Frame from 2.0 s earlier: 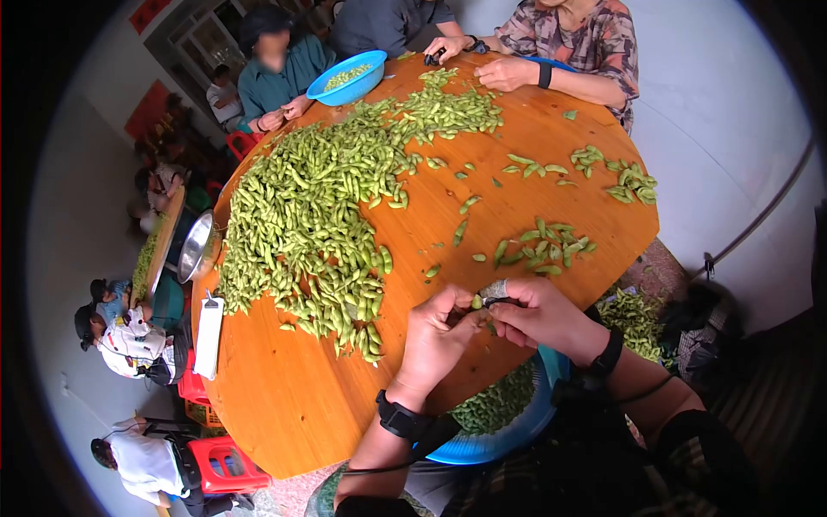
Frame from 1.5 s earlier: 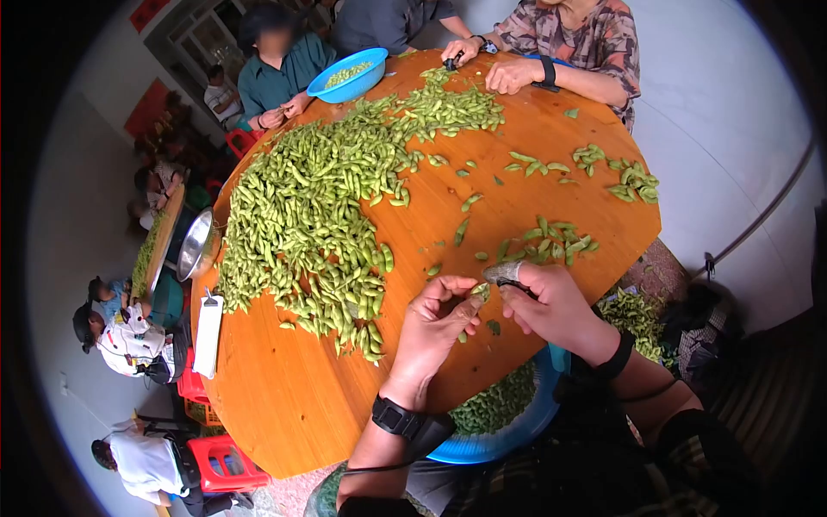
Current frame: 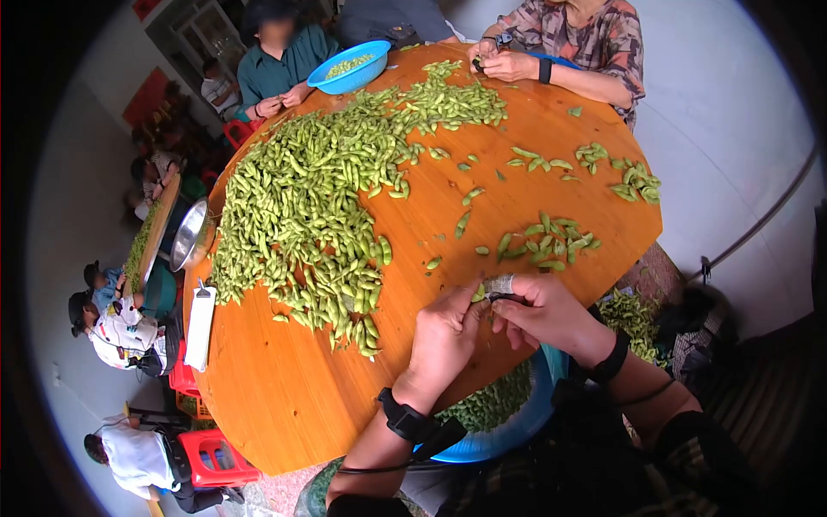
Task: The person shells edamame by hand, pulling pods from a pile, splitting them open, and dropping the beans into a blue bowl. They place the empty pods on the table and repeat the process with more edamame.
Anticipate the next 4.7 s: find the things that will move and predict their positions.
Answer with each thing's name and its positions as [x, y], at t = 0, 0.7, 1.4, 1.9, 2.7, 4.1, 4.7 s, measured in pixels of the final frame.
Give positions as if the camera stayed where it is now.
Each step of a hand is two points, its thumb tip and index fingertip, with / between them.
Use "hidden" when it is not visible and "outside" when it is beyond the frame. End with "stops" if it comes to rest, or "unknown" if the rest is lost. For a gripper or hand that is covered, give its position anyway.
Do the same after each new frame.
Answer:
small shelling knife with teal handle: [504, 296] [507, 293] [557, 257] [514, 282] [518, 291] [528, 273] [572, 251]
green edamame pod: [479, 293] [476, 293] [541, 295] hidden hidden hidden hidden
short green edamame pod: [433, 264] [433, 264] [435, 265] [484, 278] [495, 290] [504, 270] hidden
left hand: [481, 305]/[482, 276] [484, 296]/[489, 277] [437, 283]/[434, 272] [483, 288]/[485, 276] [490, 303]/[491, 284] [452, 310]/[460, 297] [486, 364]/[478, 362]
right hand: [500, 306]/[489, 310] [497, 307]/[488, 306] [556, 265]/[550, 256] [509, 291]/[500, 300] [509, 300]/[504, 301] [523, 288]/[514, 277] [565, 256]/[561, 261]

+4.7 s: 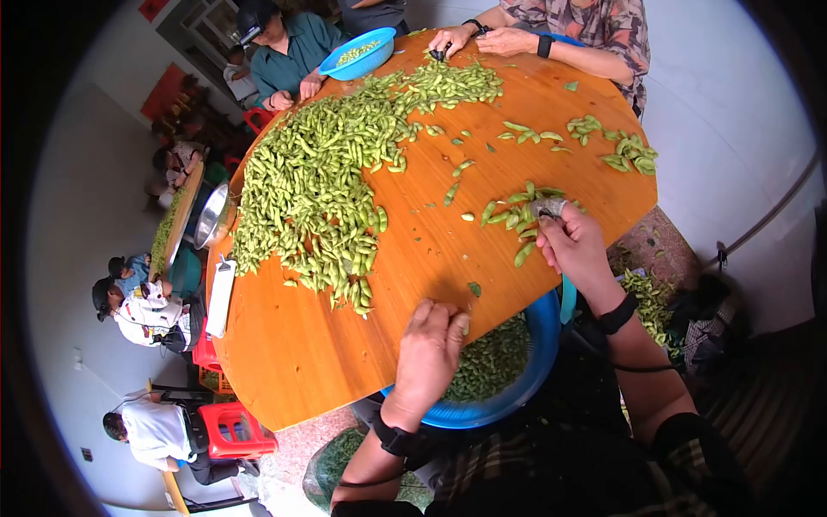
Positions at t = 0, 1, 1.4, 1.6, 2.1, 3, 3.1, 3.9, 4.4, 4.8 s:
small shelling knife with teal handle: [550, 216] [553, 215] [593, 245] [623, 273] [647, 279] [525, 252] [504, 255] [461, 266] [468, 255] [453, 270]
green edamame pod: [451, 194] [451, 194] [451, 194] [451, 194] [462, 171] [491, 248] [468, 252] [445, 265] [447, 259] [437, 270]
pile of empty edamame pods: [519, 215] [519, 215] [519, 215] [549, 205] [574, 219] stops
left hand: [462, 322]/[454, 319] [467, 362]/[469, 352] [491, 281]/[459, 241] [545, 229]/[501, 186] [474, 194]/[467, 188] [487, 258]/[492, 247] [466, 260]/[472, 245] [443, 277]/[445, 254] [417, 256]/[432, 251] [435, 267]/[435, 262]
right hand: [543, 220]/[539, 225] [547, 220]/[539, 220] [593, 238]/[586, 243] [622, 263]/[617, 270] [649, 283]/[643, 283] [523, 262]/[510, 265] [501, 264]/[488, 269] [456, 275]/[451, 281] [462, 262]/[453, 264] [446, 277]/[442, 279]

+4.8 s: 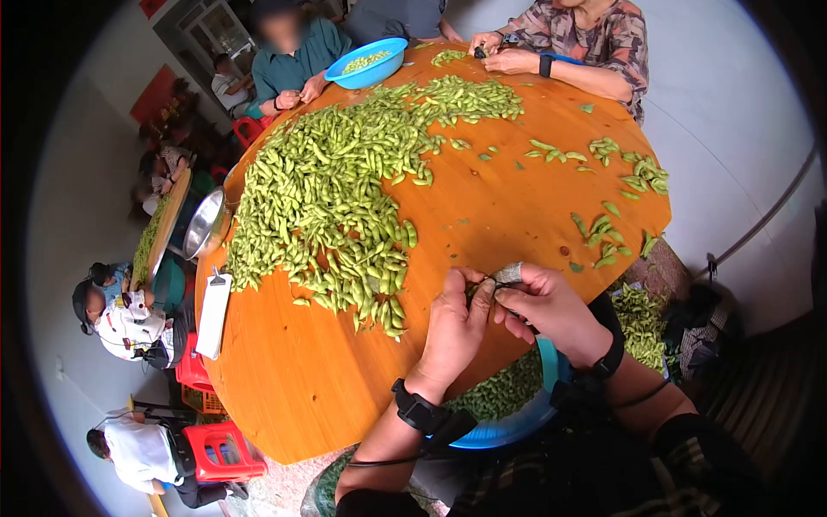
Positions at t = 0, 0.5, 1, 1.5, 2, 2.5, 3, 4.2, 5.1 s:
small shelling knife with teal handle: [509, 287] [522, 297] [520, 284] [521, 291] [522, 285] [511, 298] [522, 270] [590, 209] [612, 209]
green edamame pod: [483, 287] [491, 273] [492, 288] [502, 291] [500, 297] [488, 294] [499, 274] [566, 220] hidden
handful of edamame pods: hidden hidden hidden hidden hidden hidden hidden [392, 259] [406, 233]
left hand: [486, 284]/[483, 279] [478, 277]/[486, 274] [493, 286]/[490, 281] [499, 293]/[500, 286] [491, 289]/[501, 289] [488, 286]/[497, 272] [465, 275]/[484, 273] [451, 284]/[490, 290] [421, 248]/[397, 221]
right hand: [502, 295]/[497, 296] [509, 276]/[499, 275] [502, 294]/[519, 291] [505, 298]/[529, 298] [510, 302]/[521, 311] [505, 303]/[513, 292] [512, 281]/[526, 278] [577, 217]/[586, 221] [613, 220]/[619, 215]

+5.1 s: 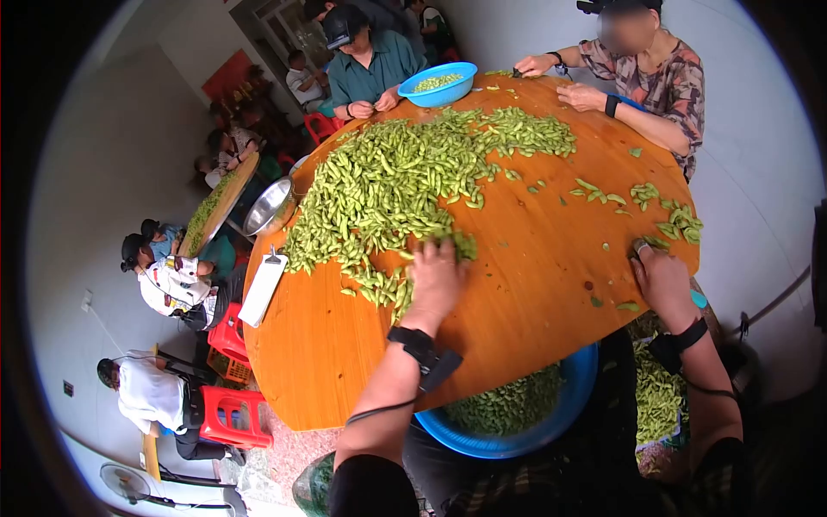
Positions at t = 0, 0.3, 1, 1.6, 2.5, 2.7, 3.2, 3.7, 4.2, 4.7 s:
small shelling knife with teal handle: [638, 252] [639, 255] [641, 251] [643, 249] [534, 331] [531, 334] [533, 330] [525, 331] [516, 324] [593, 274]
handful of edamame pods: [452, 248] [489, 263] [483, 267] stops
green edamame pod: hidden hidden hidden hidden [514, 325] [511, 328] [514, 328] [500, 318] [492, 321] [576, 254]
left hand: [463, 263]/[446, 236] [464, 271]/[469, 255] [453, 262]/[445, 237] [538, 293]/[531, 279] [513, 330]/[518, 305] [511, 337]/[513, 313] [507, 338]/[517, 318] [496, 323]/[504, 318] [487, 327]/[495, 308] [482, 362]/[494, 342]
right hand: [638, 262]/[644, 258] [641, 266]/[644, 256] [641, 265]/[644, 255] [647, 269]/[649, 256] [533, 338]/[535, 353] [526, 341]/[525, 351] [528, 336]/[519, 339] [515, 334]/[508, 323] [508, 332]/[498, 323] [591, 277]/[584, 281]

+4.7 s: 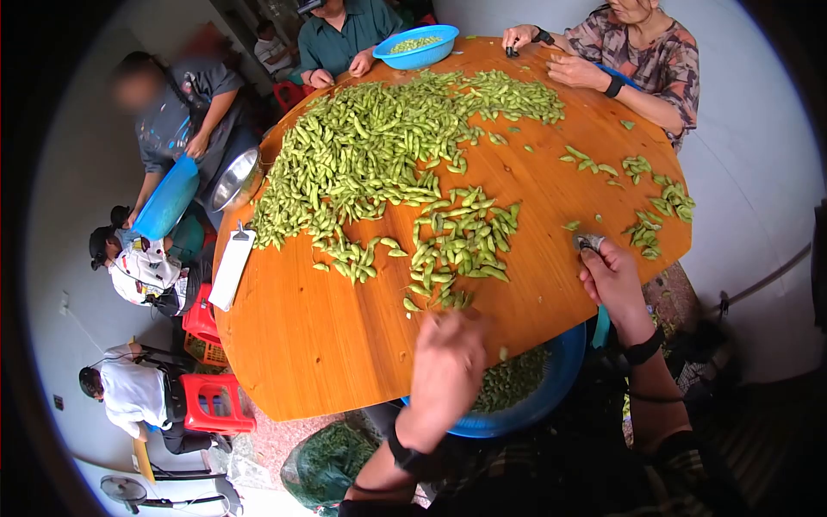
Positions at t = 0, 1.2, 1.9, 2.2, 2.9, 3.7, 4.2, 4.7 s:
small shelling knife with teal handle: [588, 248] [511, 303] [508, 316] [511, 311] [545, 281] [641, 237] [531, 299] [516, 317]
green edamame pod: hidden [485, 303] [482, 312] [485, 306] [521, 279] [580, 261] stops
green edamame pod: hidden hidden hidden hidden hidden hidden [449, 294] [492, 313]
left hand: [473, 344]/[487, 322] [488, 319]/[484, 295] [466, 305]/[476, 296] [478, 310]/[485, 298] [474, 326]/[484, 310] [477, 333]/[484, 319] [455, 305]/[452, 297] [491, 325]/[486, 303]
right hand: [586, 252]/[578, 255] [505, 312]/[500, 319] [499, 322]/[493, 313] [504, 316]/[496, 301] [542, 289]/[530, 284] [631, 247]/[634, 235] [535, 309]/[519, 293] [512, 326]/[510, 337]

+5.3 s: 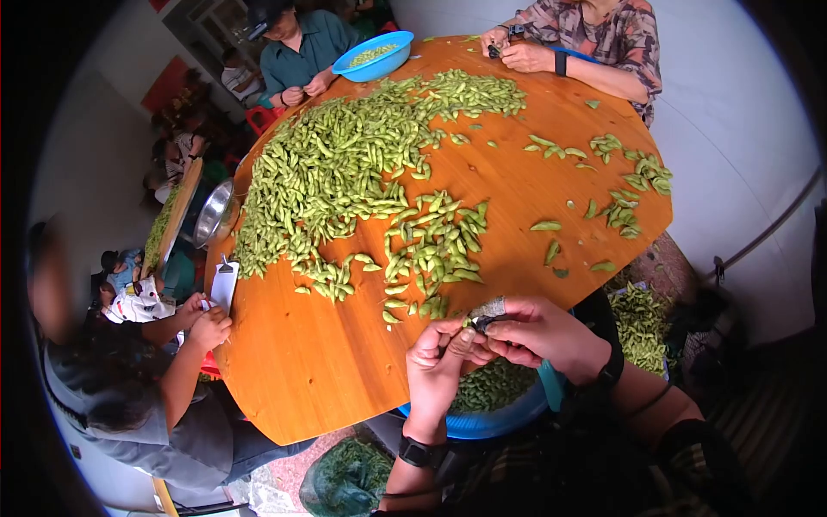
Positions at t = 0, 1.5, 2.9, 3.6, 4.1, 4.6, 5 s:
small shelling knife with teal handle: [491, 319] [508, 316] [511, 337] [508, 336] [516, 338] [521, 338] [524, 333]
green edamame pod: [468, 324] [486, 336] [494, 354] [485, 340] [496, 344] [497, 340] [502, 339]
left hand: [467, 333]/[469, 321] [487, 343]/[473, 314] [487, 354]/[491, 358] [465, 334]/[467, 330] [476, 343]/[486, 341] [481, 342]/[485, 331] [487, 350]/[494, 339]
right hand: [492, 332]/[480, 337] [496, 334]/[506, 333] [501, 353]/[515, 364] [481, 352]/[497, 345] [493, 351]/[500, 347] [499, 348]/[512, 343] [504, 345]/[510, 344]

